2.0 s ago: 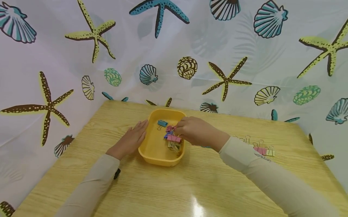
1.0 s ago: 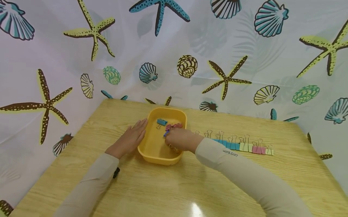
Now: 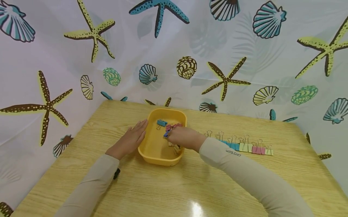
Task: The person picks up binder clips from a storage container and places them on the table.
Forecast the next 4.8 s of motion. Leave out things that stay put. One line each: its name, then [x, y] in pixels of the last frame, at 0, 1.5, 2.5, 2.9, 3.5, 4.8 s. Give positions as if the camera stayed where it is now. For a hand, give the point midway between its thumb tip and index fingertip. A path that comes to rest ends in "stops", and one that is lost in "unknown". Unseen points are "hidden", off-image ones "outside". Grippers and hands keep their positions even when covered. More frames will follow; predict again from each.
large pink binder clip: hidden [219, 123] [288, 147] [287, 154] [281, 153] [279, 153]
right hand: [173, 139] [223, 117] [290, 138] [284, 143] [276, 142] [275, 141]

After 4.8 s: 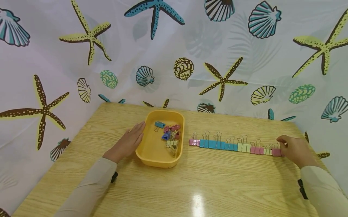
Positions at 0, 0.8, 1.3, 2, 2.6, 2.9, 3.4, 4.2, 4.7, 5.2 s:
pale yellow binder clip: [174, 150] [174, 150] [174, 150] [174, 150] [174, 150] [174, 150] [175, 150] [176, 150] [171, 148] [169, 145]
right hand: [274, 141] [245, 125] [203, 119] [168, 133] [162, 142] [163, 143] [167, 143] [170, 141] [173, 137] [173, 138]

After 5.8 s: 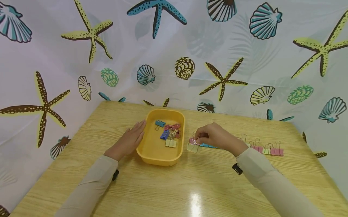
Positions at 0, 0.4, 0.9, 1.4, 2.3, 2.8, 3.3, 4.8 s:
pale yellow binder clip: [192, 148] [196, 158] stops
right hand: [195, 140] [195, 149] [195, 148] [194, 148] [192, 142] [180, 130] [172, 132] [172, 138]

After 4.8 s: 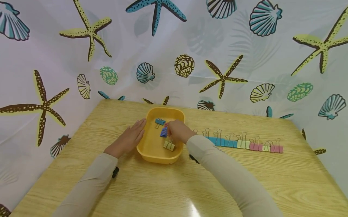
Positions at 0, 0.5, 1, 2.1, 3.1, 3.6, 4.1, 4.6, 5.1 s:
pale yellow binder clip: [169, 145] [166, 144] [167, 141] [203, 146] [211, 157] [209, 157] stops
right hand: [172, 136] [169, 135] [169, 132] [206, 136] [209, 146] [207, 146] [206, 146] [205, 145] [197, 135]

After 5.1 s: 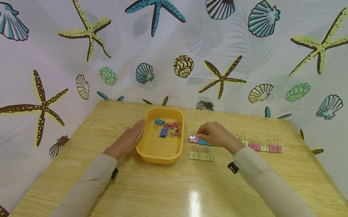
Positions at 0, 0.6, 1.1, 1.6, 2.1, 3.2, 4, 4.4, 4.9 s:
dark blue binder clip: [164, 133] [164, 133] [164, 133] [164, 133] [163, 133] [161, 132] [174, 131] [195, 137] [220, 153]
right hand: [197, 135] [170, 123] [165, 121] [166, 125] [169, 131] [169, 131] [179, 127] [199, 130] [219, 144]

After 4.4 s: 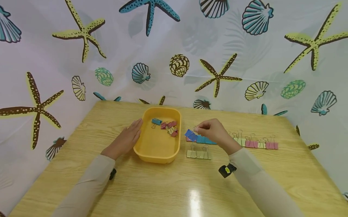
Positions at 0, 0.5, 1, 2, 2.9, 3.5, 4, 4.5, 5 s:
dark blue binder clip: [191, 136] [217, 151] [218, 156] stops
right hand: [195, 129] [216, 142] [216, 148] [212, 147] [208, 136] [179, 121] [156, 112] [151, 119] [153, 123]

